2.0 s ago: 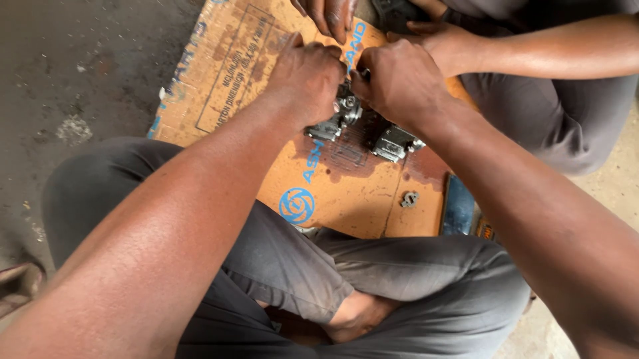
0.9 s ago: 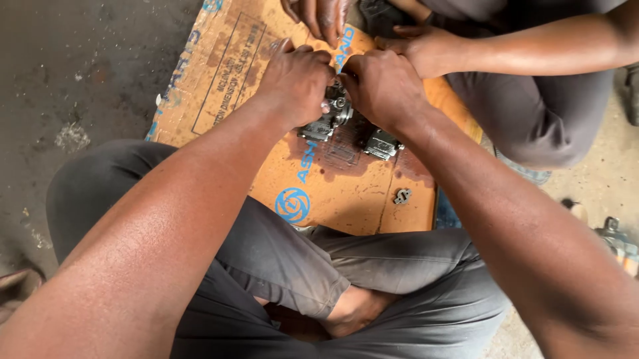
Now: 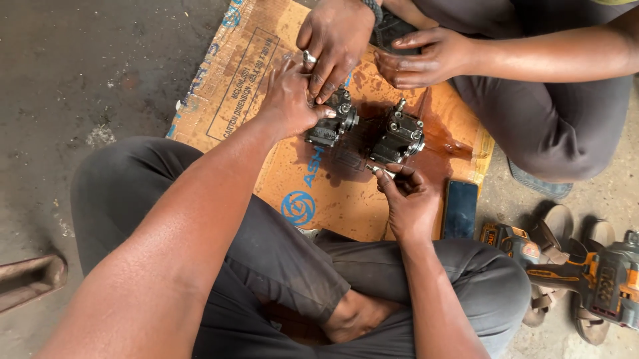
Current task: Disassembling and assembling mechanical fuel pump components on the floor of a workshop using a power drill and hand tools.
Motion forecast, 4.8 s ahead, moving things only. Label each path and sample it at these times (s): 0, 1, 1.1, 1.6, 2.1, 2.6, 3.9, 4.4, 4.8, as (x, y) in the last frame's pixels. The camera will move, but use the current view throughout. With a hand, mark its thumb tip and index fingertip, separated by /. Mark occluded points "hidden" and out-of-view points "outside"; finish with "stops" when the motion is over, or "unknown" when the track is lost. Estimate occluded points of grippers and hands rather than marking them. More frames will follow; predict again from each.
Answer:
black metal fuel pump: (332, 118) (326, 117) (324, 121) (327, 118) (325, 119) (322, 120) (322, 121) (320, 125) (318, 114)
steel socket bit: (383, 173) (372, 127) (354, 108) (320, 92) (316, 92) hidden hidden (320, 91) (354, 201)
left hand: (329, 115)/(323, 85) (327, 123)/(329, 92) (326, 127)/(328, 95) (327, 120)/(319, 89) (326, 117)/(318, 88) (323, 116)/(319, 93) (323, 118)/(318, 95) (322, 115)/(316, 84) (312, 124)/(319, 82)
right hand: (380, 176)/(387, 169) (371, 137)/(378, 119) (349, 116)/(356, 86) (329, 96)/(313, 85) (315, 101)/(309, 85) (306, 92)/(318, 86) (303, 88)/(319, 85) (308, 99)/(310, 90) (344, 204)/(349, 197)

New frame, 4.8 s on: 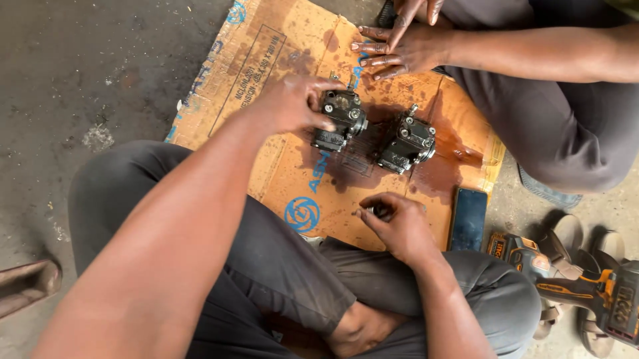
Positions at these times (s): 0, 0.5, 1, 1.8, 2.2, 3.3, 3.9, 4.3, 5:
steel socket bit: (371, 210) (370, 211) (368, 211) (370, 211) (370, 202) (366, 107) hidden hidden hidden
left hand: (333, 129)/(343, 87) (344, 122)/(357, 85) (340, 124)/(361, 93) (325, 133)/(336, 104) (340, 186)/(335, 171) (343, 188)/(332, 171) (341, 187)/(336, 170) (330, 176)/(333, 172) (339, 188)/(336, 170)
right hand: (361, 213)/(366, 206) (360, 215)/(362, 209) (361, 218)/(363, 207) (364, 217)/(364, 202) (361, 205)/(368, 191) (375, 113)/(366, 100) (362, 99)/(367, 92) (360, 91)/(370, 95) (362, 88)/(381, 97)

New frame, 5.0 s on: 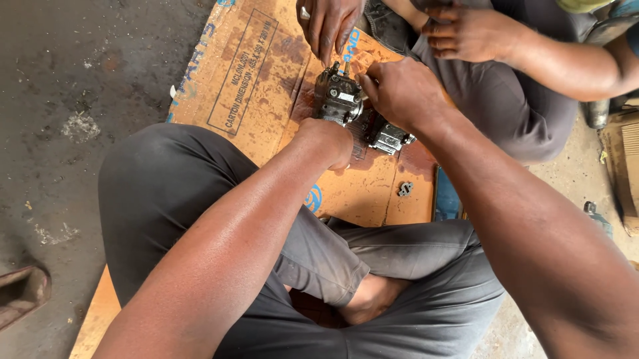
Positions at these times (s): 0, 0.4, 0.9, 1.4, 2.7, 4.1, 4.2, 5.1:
steel socket bit: hidden (363, 97) (374, 74) (352, 64) (345, 58) (366, 75) (368, 76) (388, 147)
orange and grey cordless impact wrench: (599, 221) (599, 221) (599, 221) (599, 221) (599, 221) (599, 221) (599, 221) (560, 268)
left hand: (337, 176)/(330, 159) (338, 175)/(334, 156) (337, 175)/(332, 159) (334, 168)/(333, 162) (338, 168)/(336, 159) (331, 163)/(335, 157) (337, 156)/(342, 149) (386, 157)/(392, 147)
right hand: (361, 80)/(375, 88) (355, 81)/(368, 81) (360, 88)/(367, 72) (354, 74)/(346, 55) (331, 64)/(344, 54) (355, 43)/(362, 61) (368, 55)/(372, 67) (524, 265)/(557, 263)

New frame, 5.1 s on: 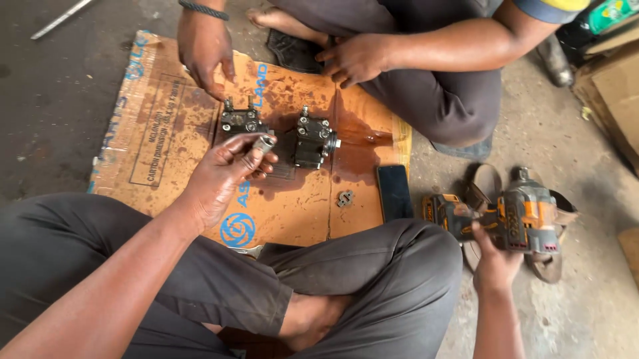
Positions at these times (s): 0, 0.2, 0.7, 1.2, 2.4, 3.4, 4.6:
steel socket bit: (264, 145) (240, 135) (278, 160) (275, 186) hidden hidden hidden
orange and grey cordless impact wrench: (496, 217) (499, 204) (438, 255) (309, 259) (285, 129) (287, 115) (274, 118)
left hand: (260, 153)/(272, 143) (243, 142)/(251, 131) (276, 172)/(285, 146) (270, 196)/(288, 176) (264, 115)/(261, 73) (265, 112)/(262, 71) (256, 109)/(256, 75)
right hand: (476, 225)/(509, 214) (482, 191)/(495, 185) (415, 248)/(409, 227) (323, 262)/(322, 244) (283, 130)/(293, 129) (279, 123)/(287, 121) (271, 127)/(279, 123)

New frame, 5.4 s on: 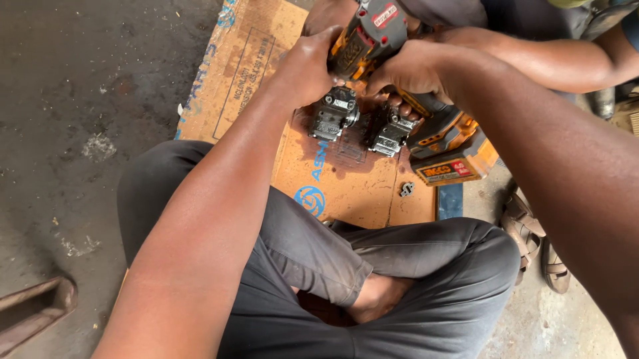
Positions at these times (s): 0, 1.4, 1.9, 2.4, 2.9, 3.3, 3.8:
orange and grey cordless impact wrench: (409, 95) (449, 139) (440, 133) (431, 130) (428, 130) (439, 128) (439, 123)
left hand: (339, 80)/(344, 30) (369, 111)/(391, 67) (366, 112)/(381, 75) (363, 119)/(380, 77) (355, 114)/(373, 73) (358, 104)/(378, 70) (364, 99)/(383, 63)
right hand: (363, 94)/(374, 97) (407, 140)/(412, 137) (398, 134)/(405, 134) (387, 132)/(390, 129) (382, 133)/(390, 132) (392, 131)/(390, 121) (392, 123)/(396, 120)

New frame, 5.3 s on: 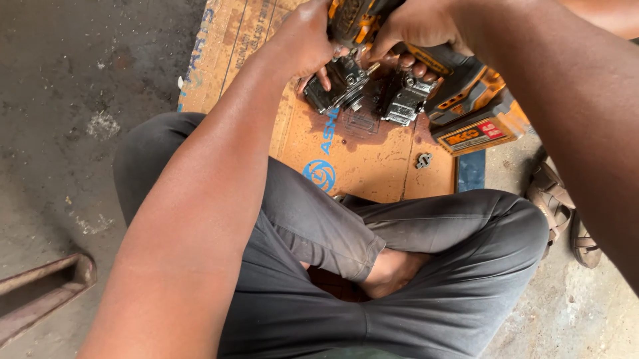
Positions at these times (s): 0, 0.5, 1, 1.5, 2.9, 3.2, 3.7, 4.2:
black metal fuel pump: (335, 86) (335, 86) (335, 86) (335, 86) (335, 86) (335, 86) (323, 83) (303, 84)
black metal fuel pump: (406, 100) (406, 100) (406, 100) (406, 100) (419, 62) (426, 79) (418, 100) (418, 100)
steel socket bit: hidden hidden (558, 38) (545, 79) (552, 77) (549, 75) (538, 78) (544, 76)
orange and grey cordless impact wrench: (429, 55) (423, 60) (563, 137) (522, 152) (520, 148) (519, 148) (505, 149) (511, 147)
left hand: (344, 48)/(345, 2) (344, 51)/outside (357, 103)/(381, 45) (353, 127)/(355, 100) (401, 93)/(373, 74) (417, 96)/(381, 88) (322, 83)/(281, 57) (308, 111)/(261, 72)
right hand: (371, 63)/(373, 69) (373, 69)/(384, 68) (521, 125)/(523, 108) (503, 137)/(512, 125) (504, 133)/(513, 122) (505, 130)/(515, 119) (497, 131)/(504, 121) (501, 129)/(510, 119)

